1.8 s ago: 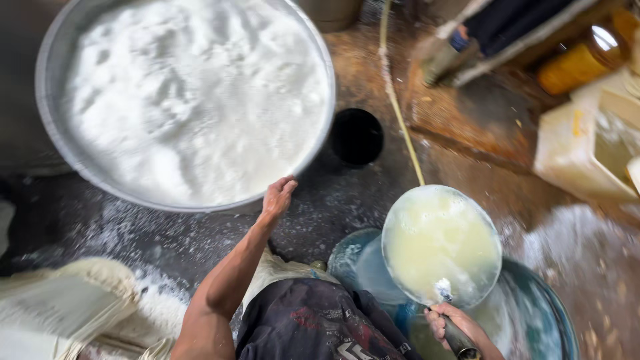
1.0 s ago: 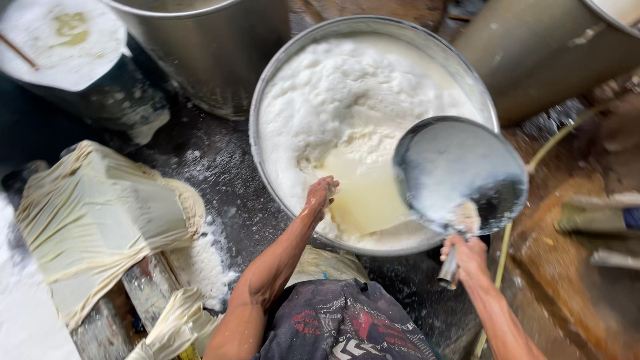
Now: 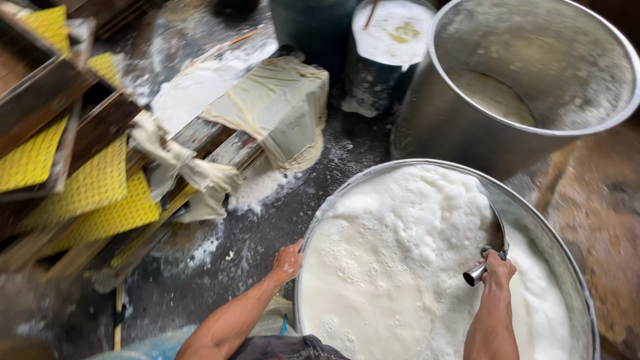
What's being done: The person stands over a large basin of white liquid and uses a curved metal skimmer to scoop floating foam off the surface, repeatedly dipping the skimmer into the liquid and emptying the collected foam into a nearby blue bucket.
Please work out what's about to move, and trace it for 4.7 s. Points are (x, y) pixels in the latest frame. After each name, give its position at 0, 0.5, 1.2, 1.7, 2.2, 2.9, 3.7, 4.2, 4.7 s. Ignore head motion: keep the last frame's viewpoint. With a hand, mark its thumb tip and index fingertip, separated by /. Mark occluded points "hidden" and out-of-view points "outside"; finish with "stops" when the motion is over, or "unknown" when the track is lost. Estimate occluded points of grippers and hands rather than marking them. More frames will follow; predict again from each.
round metal scoop with tube handle: (496, 235) (447, 243) outside outside (494, 262) (460, 289) outside (504, 292) (458, 231)
left hand: (302, 253)/(301, 236) (314, 259)/(305, 232) (322, 278)/(318, 244) (322, 276)/(316, 245) (316, 274)/(309, 244) (321, 272)/(314, 241) (328, 273)/(324, 243) (322, 269)/(318, 240) (317, 266)/(309, 239)
right hand: (486, 248)/(492, 252) (442, 255)/(472, 252) outside outside (483, 269)/(485, 270) (455, 313)/(496, 307) outside (477, 305)/(477, 309) (468, 253)/(489, 243)

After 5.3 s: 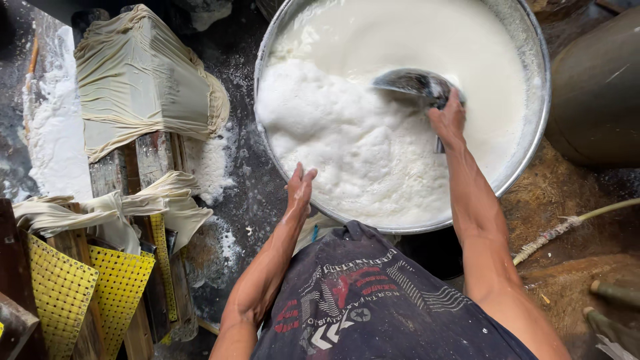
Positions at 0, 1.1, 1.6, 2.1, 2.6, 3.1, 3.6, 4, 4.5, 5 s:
round metal scoop with tube handle: (418, 88) (410, 59) (341, 50) (391, 87) (446, 127) (444, 113) (385, 58) (346, 69) (420, 110) (460, 148)
left hand: (317, 165)/(299, 157) (322, 176)/(326, 178) (332, 196)/(328, 199) (315, 221)/(319, 199) (290, 221)/(282, 220) (290, 225)/(286, 226) (302, 238)/(298, 231) (318, 233)/(310, 225) (286, 211)/(292, 209) (282, 214)/(287, 213)
right hand: (430, 106)/(448, 82) (410, 96)/(412, 95) (364, 65)/(373, 37) (405, 110)/(425, 75) (458, 162)/(471, 144) (434, 152)/(438, 155) (382, 63)/(383, 64) (360, 84)/(378, 51) (428, 130)/(450, 112) (454, 189)/(461, 184)

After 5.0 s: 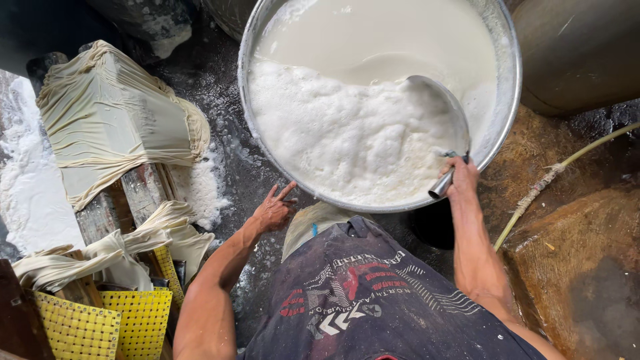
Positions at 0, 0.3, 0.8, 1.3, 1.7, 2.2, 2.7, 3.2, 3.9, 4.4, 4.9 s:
round metal scoop with tube handle: (445, 118) (413, 82) (336, 27) (358, 72) (420, 98) (413, 89) (349, 14) (351, 57) (444, 110) (396, 73) (315, 35)
left hand: (288, 219)/(292, 217) (315, 232)/(317, 229) (322, 231)/(323, 223) (290, 219)/(289, 221) (310, 223)/(322, 220) (299, 221)/(304, 219) (293, 220)/(296, 209) (307, 228)/(305, 230) (305, 218)/(311, 219) (294, 222)/(299, 223) (321, 227)/(324, 219)
right hand: (449, 157)/(454, 152) (416, 121)/(418, 124) (353, 56)/(355, 48) (379, 94)/(387, 65) (437, 129)/(443, 114) (416, 124)/(417, 126) (361, 47)/(365, 40) (367, 75)/(380, 45) (449, 146)/(458, 135) (399, 107)/(401, 111) (335, 55)/(338, 46)

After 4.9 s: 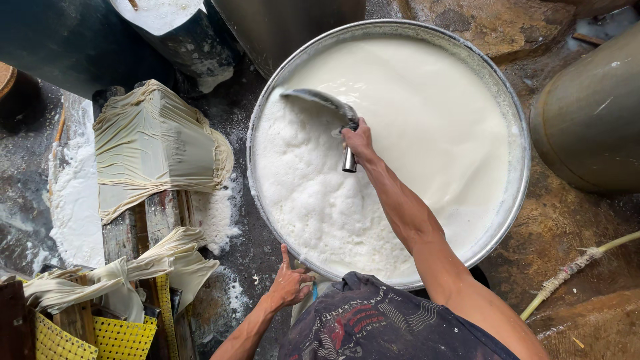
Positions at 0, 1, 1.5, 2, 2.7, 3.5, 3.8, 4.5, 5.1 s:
round metal scoop with tube handle: (325, 108) (415, 202) (406, 279) outside outside outside outside (407, 220) outside
left hand: (309, 287)/(315, 279) (314, 281)/(321, 277) (283, 255)/(292, 257) (319, 267)/(322, 257) (324, 275)/(318, 266) (300, 263)/(301, 257) (305, 282)/(309, 277) (303, 248)/(311, 240) (315, 338)/(352, 315)
right hand: (341, 128)/(347, 119) (415, 222)/(451, 209) (398, 344)/(436, 327) outside outside outside outside (386, 263)/(382, 270) outside

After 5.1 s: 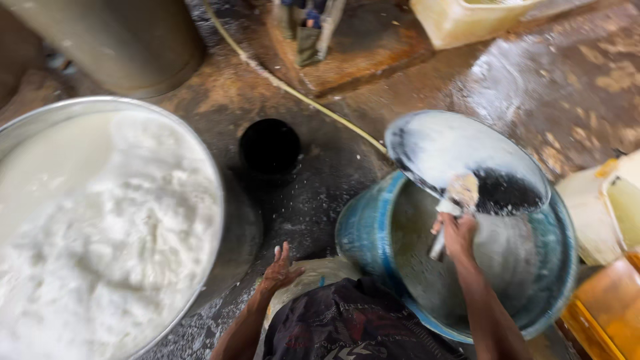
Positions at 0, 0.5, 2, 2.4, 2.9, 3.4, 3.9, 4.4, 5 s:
round metal scoop with tube handle: (466, 168) (501, 245) (222, 204) (179, 180) (61, 140) outside (14, 270) (80, 200) (127, 148)
left hand: (307, 269)/(284, 237) (315, 270)/(298, 250) (146, 266)/(146, 258) (119, 272)/(129, 263) (124, 334)/(123, 336) (202, 322)/(200, 338) (202, 320)/(203, 334) (190, 312)/(180, 342) (191, 313)/(172, 334)
right hand: (442, 210)/(440, 210) (468, 258)/(479, 257) (265, 234)/(271, 237) (225, 200)/(229, 203) (99, 142)/(96, 132) (29, 217)/(31, 212) (33, 255)/(10, 239) (104, 189)/(69, 168) (167, 155)/(169, 152)

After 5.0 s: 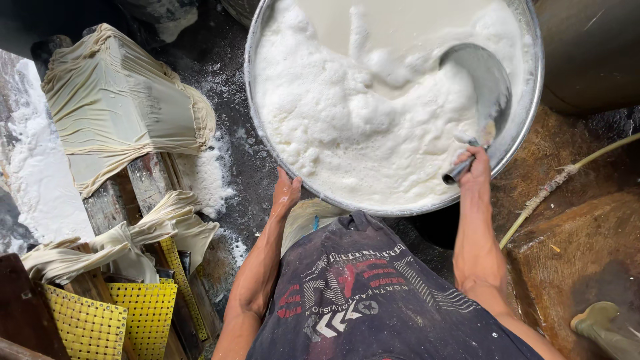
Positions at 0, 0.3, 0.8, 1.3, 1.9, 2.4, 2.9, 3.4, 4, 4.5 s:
round metal scoop with tube handle: (480, 98) (443, 38) outside (367, 52) (470, 112) (454, 70) outside (360, 42) (457, 88) (445, 85)
left hand: (300, 176)/(282, 157) (295, 176)/(281, 163) (289, 187)/(264, 180) (293, 181)/(273, 171) (300, 174)/(273, 159) (297, 177)/(271, 160) (289, 180)/(261, 170) (291, 180)/(263, 172) (298, 174)/(272, 160) (297, 175)/(274, 161)
right hand: (468, 140)/(471, 141) (434, 78)/(437, 88) (363, 17)/(367, 2) (387, 71)/(397, 32) (476, 148)/(486, 133) (443, 110)/(445, 114) (384, 18)/(386, 15) (377, 55)/(388, 23) (471, 120)/(484, 101) (443, 124)/(444, 126)

